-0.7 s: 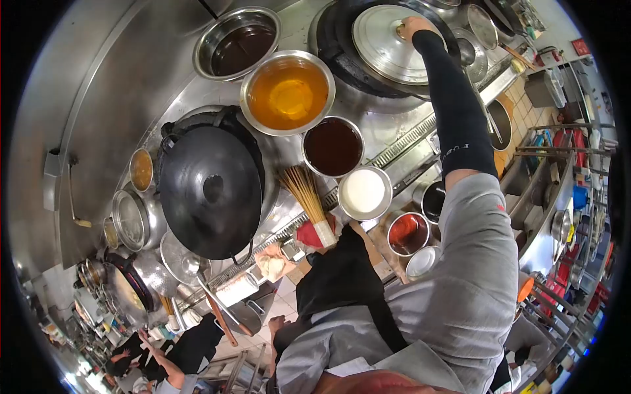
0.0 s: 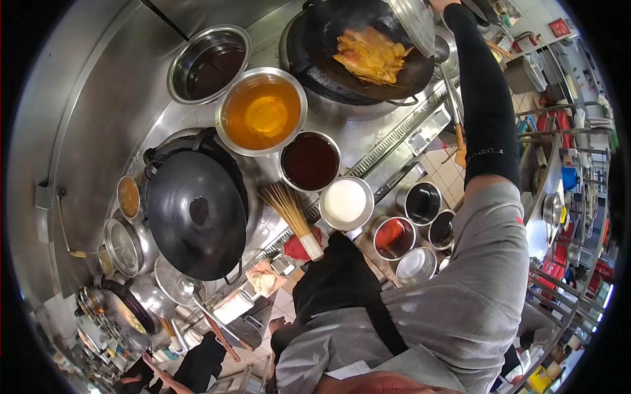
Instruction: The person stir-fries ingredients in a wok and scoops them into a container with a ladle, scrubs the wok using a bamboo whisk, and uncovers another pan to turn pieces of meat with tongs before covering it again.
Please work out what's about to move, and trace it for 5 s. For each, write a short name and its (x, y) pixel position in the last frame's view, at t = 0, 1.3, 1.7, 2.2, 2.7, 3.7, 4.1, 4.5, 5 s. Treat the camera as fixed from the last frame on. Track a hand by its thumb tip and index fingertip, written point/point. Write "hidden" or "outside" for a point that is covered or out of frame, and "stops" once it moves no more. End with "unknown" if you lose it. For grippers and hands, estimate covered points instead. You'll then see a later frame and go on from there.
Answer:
round metal lid with brass knob: (414, 22) (368, 44) (411, 29) (404, 28) (359, 50) (366, 46) stops
left hand: (291, 324)/(284, 322) (293, 326)/(291, 325) (294, 325)/(291, 325) (297, 324)/(290, 321) (289, 321)/(289, 323) (284, 309)/(284, 308) (297, 320)/(294, 319) (295, 324)/(294, 323) (284, 310)/(287, 310)
right hand: outside (375, 23)/(378, 20) outside outside/(419, 2) (364, 32)/(370, 29) (410, 95)/(406, 105) (411, 92)/(410, 101) (376, 153)/(373, 151) (294, 280)/(299, 263)

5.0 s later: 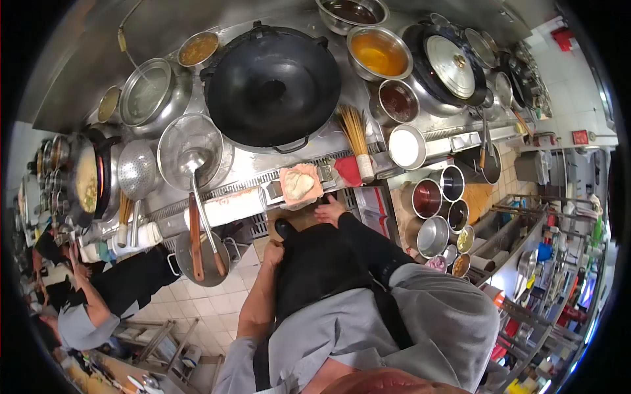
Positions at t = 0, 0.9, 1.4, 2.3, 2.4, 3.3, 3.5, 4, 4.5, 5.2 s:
white cloth: (294, 205) (304, 205) (305, 221) (299, 204) (299, 204) (299, 204) (299, 204) (299, 204) (299, 204) hidden
left hand: (280, 245)/(282, 247) (308, 213)/(304, 208) (301, 214)/(298, 209) (301, 156)/(296, 143) (300, 160)/(295, 144) (308, 159)/(295, 139) (313, 157)/(300, 137) (317, 258)/(308, 249) (285, 310)/(285, 309) (312, 329)/(316, 329)
right hand: (317, 207)/(324, 197) (309, 215)/(312, 209) (318, 223)/(319, 222) (309, 309)/(306, 310) (306, 300)/(302, 301) (347, 278)/(348, 277) (365, 264)/(363, 263) (364, 247)/(363, 248) (346, 239)/(352, 242) (214, 258)/(216, 260)

